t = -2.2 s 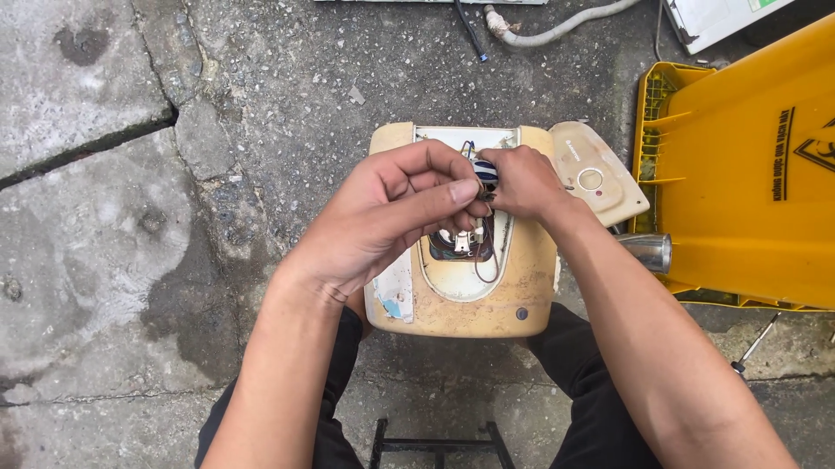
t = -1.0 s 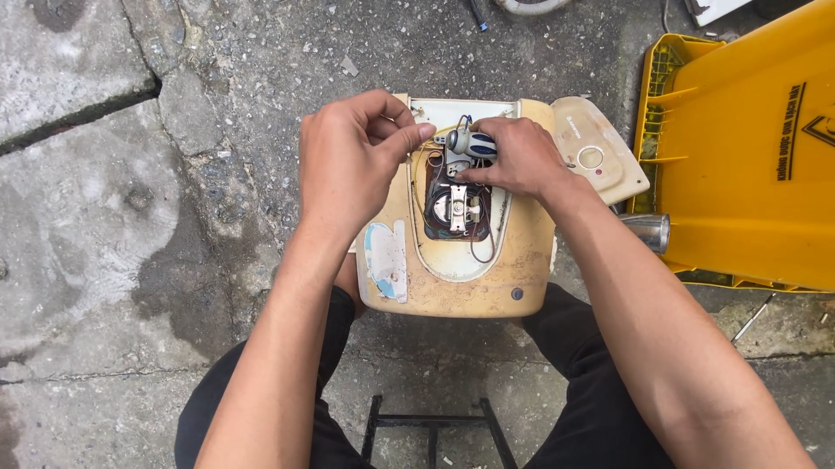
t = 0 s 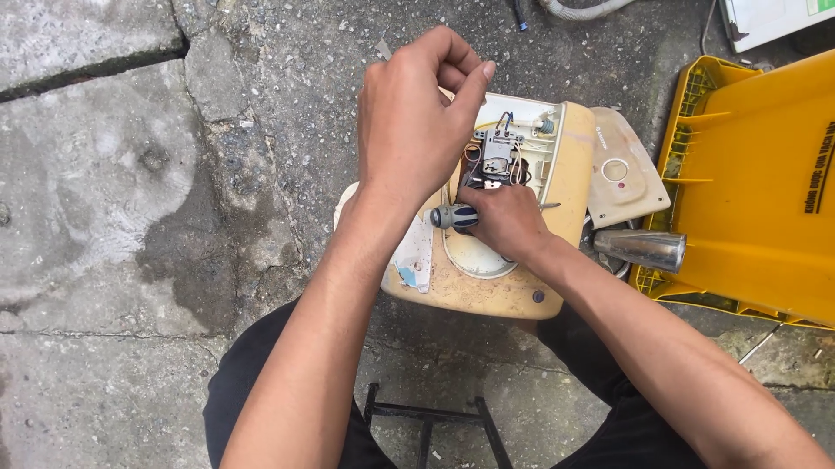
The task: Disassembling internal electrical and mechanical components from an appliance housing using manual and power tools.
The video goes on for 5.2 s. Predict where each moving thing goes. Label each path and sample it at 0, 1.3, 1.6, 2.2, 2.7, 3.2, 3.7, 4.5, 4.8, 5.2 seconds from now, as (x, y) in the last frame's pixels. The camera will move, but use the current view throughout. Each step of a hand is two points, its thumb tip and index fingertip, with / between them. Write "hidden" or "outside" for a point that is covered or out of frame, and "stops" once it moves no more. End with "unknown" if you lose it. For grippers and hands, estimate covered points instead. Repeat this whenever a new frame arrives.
gray and blue screwdriver: (463, 215) (523, 136) (514, 149) (514, 152) (505, 145) (522, 130) (527, 135) (539, 139) (683, 84) (728, 108)
left hand: (477, 73)/(472, 79) (462, 201)/(454, 187) (460, 208)/(457, 192) (460, 205)/(459, 193) (466, 204)/(460, 186) (466, 199)/(459, 180) (457, 186)/(464, 185) (515, 152)/(479, 117) (501, 140)/(466, 135) (500, 141)/(468, 137)
right hand: (469, 218)/(467, 209) (521, 174)/(522, 132) (511, 181)/(510, 142) (515, 177)/(521, 148) (513, 176)/(519, 146) (509, 176)/(522, 135) (519, 181)/(522, 133) (525, 174)/(517, 135) (613, 90)/(620, 66) (682, 126)/(693, 122)

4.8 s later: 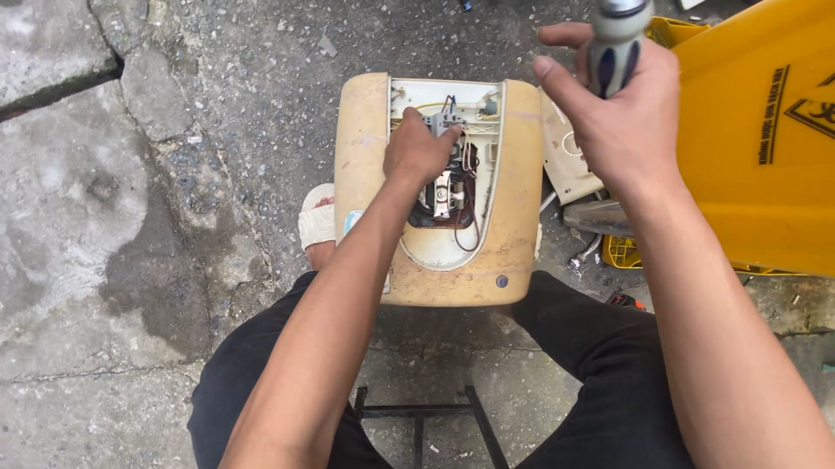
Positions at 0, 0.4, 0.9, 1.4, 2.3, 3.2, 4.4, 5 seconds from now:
gray and blue screwdriver: (613, 55) (665, 75) (738, 17) (752, 14) (721, 12) (564, 72) (528, 92) (533, 92)
gray wired electrical module: (445, 128) (449, 126) (449, 137) (451, 138) (451, 138) (457, 148) stops
left hand: (455, 128)/(421, 126) (453, 130)/(421, 129) (438, 128)/(418, 140) (418, 97)/(410, 59) (391, 172)/(350, 146) (441, 171)/(437, 135) (444, 167)/(437, 121) (438, 167)/(434, 125)
right hand: (545, 68)/(549, 42) (622, 98)/(633, 92) (659, 14)/(660, 26) outside/(665, 2) outside/(638, 15) (538, 84)/(587, 40) (504, 75)/(567, 71) (534, 90)/(561, 66)

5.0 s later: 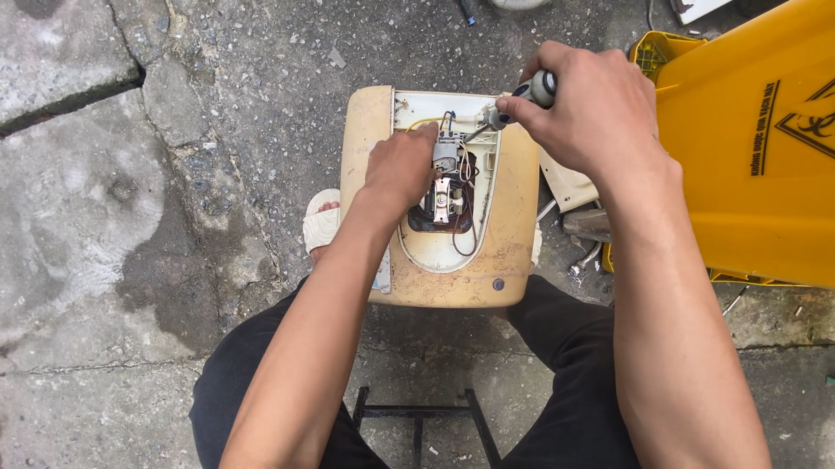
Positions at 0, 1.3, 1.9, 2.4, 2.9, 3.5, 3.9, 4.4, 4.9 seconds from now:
gray and blue screwdriver: (514, 103) (820, 33) (541, 33) (512, 50) (511, 47) (590, 39) (633, 5) (554, 84) (512, 103)
left hand: (431, 173)/(427, 133) (437, 69)/(440, 67) (396, 7)/outside (440, 40)/(429, 13) (482, 50)/outside (422, 10)/outside (455, 166)/(434, 121) (452, 166)/(439, 130) (450, 166)/(436, 130)
right hand: (515, 101)/(539, 79) outside (633, 7)/(593, 21) (580, 39)/(584, 46) (589, 17)/(559, 42) (652, 12)/(671, 14) outside/(714, 2) (546, 83)/(588, 52) (501, 89)/(525, 85)

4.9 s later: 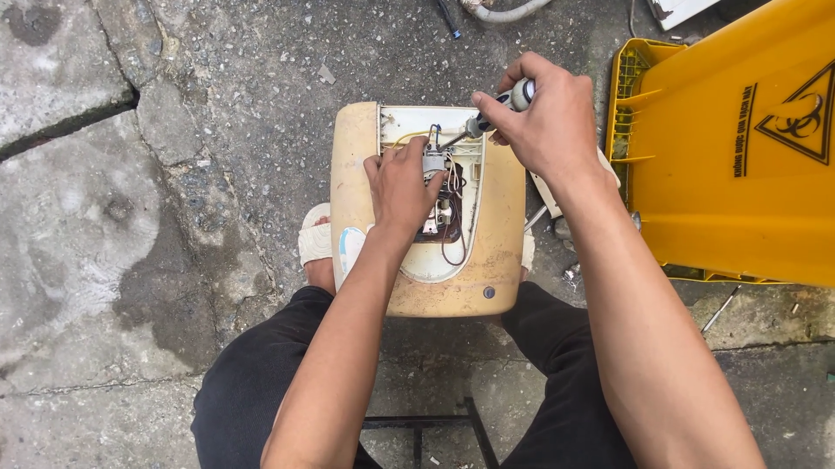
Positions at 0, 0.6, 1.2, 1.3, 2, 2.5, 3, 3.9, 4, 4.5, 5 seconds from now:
gray and blue screwdriver: (493, 115) (487, 116) (474, 122) (473, 120) (453, 116) (439, 125) (449, 133) (461, 146) (462, 146) (488, 148) (588, 311)
gray wired electrical module: (434, 162) (434, 159) (436, 160) (435, 158) (432, 160) (432, 160) (432, 162) (431, 160) (432, 159) (436, 160) (490, 246)
left hand: (439, 177)/(423, 142) (440, 176)/(424, 143) (439, 178)/(424, 144) (439, 178)/(424, 144) (438, 179)/(424, 145) (437, 177)/(424, 142) (439, 177)/(424, 144) (440, 175)/(427, 144) (440, 175)/(427, 144) (441, 176)/(428, 144) (475, 245)/(496, 180)
right hand: (482, 101)/(505, 97) (492, 77)/(513, 93) (469, 106)/(503, 90) (471, 103)/(501, 87) (463, 114)/(490, 96) (460, 120)/(464, 105) (477, 108)/(515, 102) (488, 138)/(503, 143) (490, 138)/(503, 143) (505, 140)/(514, 139) (536, 245)/(547, 224)

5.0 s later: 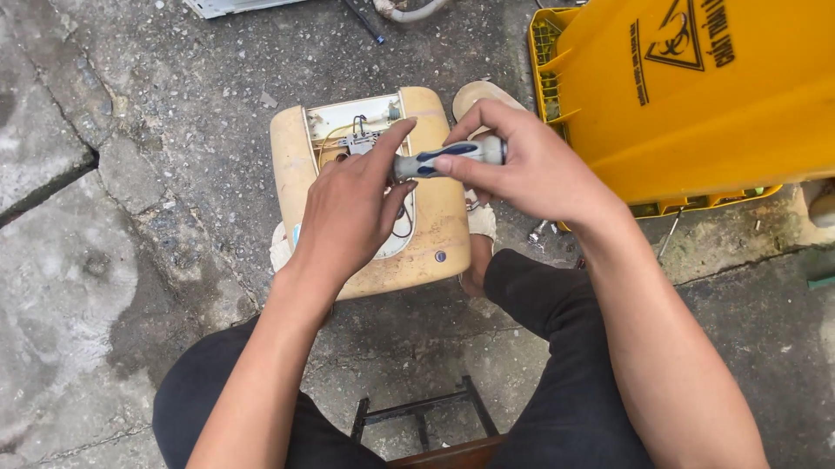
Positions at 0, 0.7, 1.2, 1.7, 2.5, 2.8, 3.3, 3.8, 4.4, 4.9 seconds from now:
gray and blue screwdriver: (431, 163) (379, 248) stops
black and orange cordless impact driver: hidden (660, 284) (660, 284) (656, 278) (660, 266) (612, 246) (484, 234) (365, 147) (456, 85) (411, 76)
left hand: (404, 187)/(404, 121) (373, 257)/(365, 240) (369, 248)/(365, 229) (371, 253)/(366, 217) (510, 190)/(518, 158) (519, 163)/(548, 141) (450, 148)/(458, 132) (288, 83)/(366, 59) (371, 68)/(431, 72) (382, 121)/(394, 106)
right hand: (446, 169)/(456, 151) (723, 290)/(713, 289) (595, 244)/(579, 246) (634, 286)/(676, 272) (641, 279)/(659, 220) (607, 248)/(612, 170) (510, 239)/(530, 151) (453, 150)/outside (457, 134)/(463, 128) (438, 129)/(470, 113)

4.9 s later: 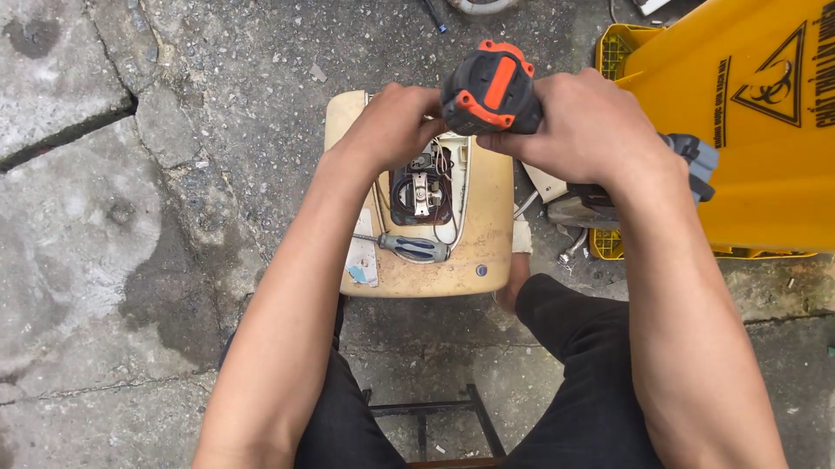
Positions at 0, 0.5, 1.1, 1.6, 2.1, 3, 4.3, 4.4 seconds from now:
black and orange cordless impact driver: (496, 94) (471, 77) (477, 59) (474, 69) (469, 74) (474, 77) (522, 80) (546, 78)
left hand: (437, 126)/(451, 111) (425, 117)/(427, 121) (417, 138)/(419, 115) (422, 161)/(400, 128) (422, 160)/(403, 119) (420, 157)/(415, 122) (415, 122)/(413, 122) (410, 115)/(411, 112)
right hand: (500, 146)/(535, 131) (473, 130)/(504, 117) (473, 120)/(496, 127) (479, 126)/(488, 114) (477, 134)/(488, 126) (480, 140)/(493, 134) (497, 137)/(532, 160) (516, 134)/(541, 154)

